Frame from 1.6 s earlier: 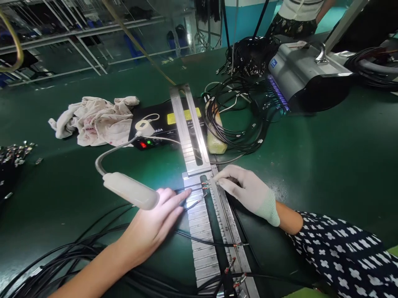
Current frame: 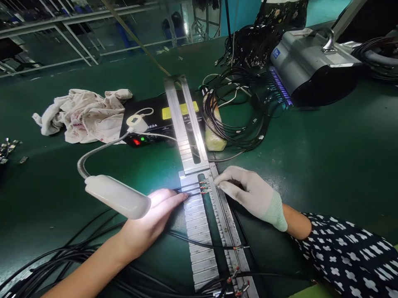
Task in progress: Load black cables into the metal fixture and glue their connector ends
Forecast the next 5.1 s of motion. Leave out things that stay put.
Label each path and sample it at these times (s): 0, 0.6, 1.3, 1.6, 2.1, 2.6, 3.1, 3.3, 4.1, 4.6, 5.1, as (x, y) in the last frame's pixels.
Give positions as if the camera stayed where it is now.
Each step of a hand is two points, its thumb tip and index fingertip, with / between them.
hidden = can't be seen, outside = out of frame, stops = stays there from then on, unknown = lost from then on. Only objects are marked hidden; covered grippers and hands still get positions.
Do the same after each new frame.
black cable with metal connector: (187, 195) (186, 194) (172, 208) (172, 208) (172, 208) (172, 208) (172, 208) (172, 208) (172, 208) (172, 208) hidden
black cable with metal connector: (177, 236) (177, 236) (157, 237) (177, 231) (185, 215) (188, 215) (188, 215) (188, 213) (163, 239) stops
black cable with metal connector: hidden hidden hidden hidden hidden hidden hidden hidden hidden outside (175, 249)
left hand: (169, 207)/(187, 198) (170, 211)/(187, 196) (142, 255)/(147, 246) (171, 241)/(178, 228) (171, 225)/(186, 214) (166, 226)/(189, 213) (168, 228)/(187, 216) (167, 228)/(184, 215) outside outside (169, 253)/(166, 260)
right hand: (222, 183)/(215, 186) (222, 177)/(214, 174) (216, 192)/(205, 180) (227, 194)/(217, 177) (225, 193)/(215, 180) (224, 194)/(214, 182) (224, 193)/(213, 185) (224, 194)/(214, 185) (236, 215)/(224, 209) stops

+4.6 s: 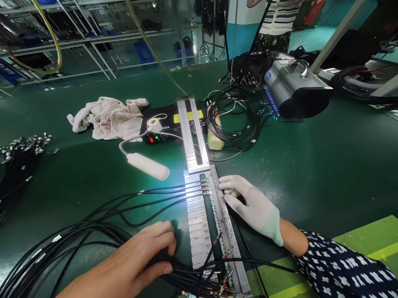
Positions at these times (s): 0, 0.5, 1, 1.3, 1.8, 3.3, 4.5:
black cable with metal connector: (174, 263) (179, 219) (156, 214) (193, 213) (203, 211) (192, 198) (172, 205)
left hand: (168, 257)/(169, 261) (175, 220)/(172, 227) (147, 218)/(148, 213) (193, 212)/(198, 208) (207, 211)/(210, 214) (174, 205)/(194, 198) (191, 231)/(195, 232)
right hand: (228, 196)/(219, 190) (228, 196)/(219, 190) (228, 195)/(220, 189) (221, 205)/(213, 199) (222, 208)/(217, 207) (224, 194)/(217, 187) (222, 195)/(216, 190)

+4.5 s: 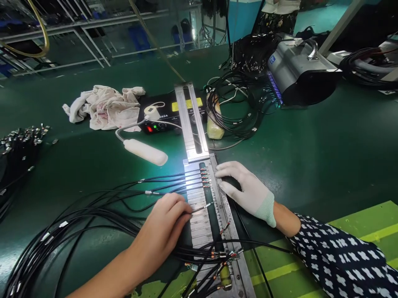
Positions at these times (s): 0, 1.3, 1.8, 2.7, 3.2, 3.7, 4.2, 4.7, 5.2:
black cable with metal connector: (190, 213) (173, 210) (190, 195) (190, 194) (168, 204) hidden hidden hidden hidden
black cable with metal connector: hidden hidden hidden hidden (181, 226) (188, 203) (190, 197) (192, 199) (176, 206)
left hand: (191, 216)/(195, 217) (164, 217)/(166, 208) (177, 202)/(193, 197) (180, 209)/(193, 197) (176, 230)/(182, 226) (178, 211)/(191, 205) (176, 205)/(192, 200) (175, 206)/(192, 200) (187, 257)/(191, 252)
right hand: (222, 182)/(216, 178) (216, 199)/(219, 206) (220, 184)/(214, 181) (220, 184)/(215, 184) (244, 280)/(240, 284) (233, 177)/(226, 176) (232, 178)/(226, 179) stops

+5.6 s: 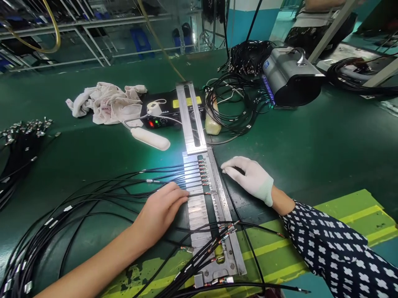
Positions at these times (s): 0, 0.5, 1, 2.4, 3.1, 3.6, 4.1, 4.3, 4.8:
black cable with metal connector: (188, 195) (190, 191) (189, 190) (187, 196) (188, 196) (177, 199) hidden hidden hidden
black cable with metal connector: hidden hidden hidden hidden hidden (177, 213) (192, 200) stops
left hand: (184, 199)/(189, 199) (179, 198)/(189, 191) (180, 198)/(193, 191) (170, 207)/(188, 197) (173, 209)/(191, 197) (171, 218)/(177, 219) (180, 204)/(197, 202) (182, 204)/(198, 201) (178, 211)/(195, 200)
right hand: (227, 168)/(222, 170) (226, 168)/(222, 170) (223, 190)/(212, 192) (224, 179)/(214, 180) stops

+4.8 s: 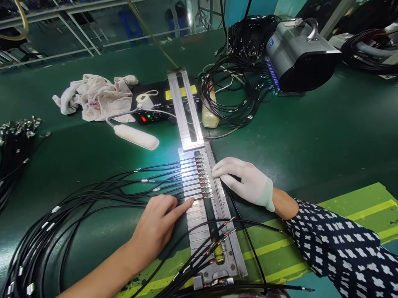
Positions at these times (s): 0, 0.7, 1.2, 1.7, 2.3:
black cable with metal connector: (191, 200) (179, 205) hidden hidden hidden
black cable with metal connector: (180, 239) (178, 211) (170, 201) (181, 207) (172, 205)
bundle of black cables: hidden (172, 285) (172, 285) (172, 285) (179, 276)
left hand: (175, 212)/(193, 200) (168, 222)/(169, 218) (165, 207)/(167, 191) (174, 210)/(179, 210) (170, 255)/(183, 245)

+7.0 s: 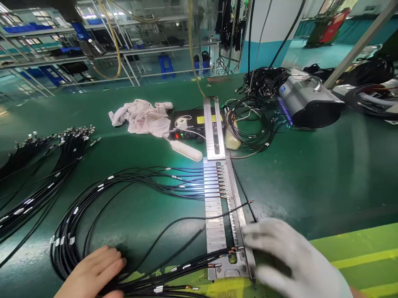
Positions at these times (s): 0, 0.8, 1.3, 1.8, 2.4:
black cable with metal connector: (177, 220) (196, 225) (208, 203) (214, 196) (215, 195)
bundle of black cables: (159, 281) (186, 266) stops
left hand: (124, 286)/(131, 262) (193, 227)/(199, 216) (204, 208)/(213, 205) (209, 201)/(217, 199) (209, 200)/(216, 197)
right hand: (252, 259)/(242, 237) (214, 221)/(208, 209) (243, 192)/(235, 192) stops

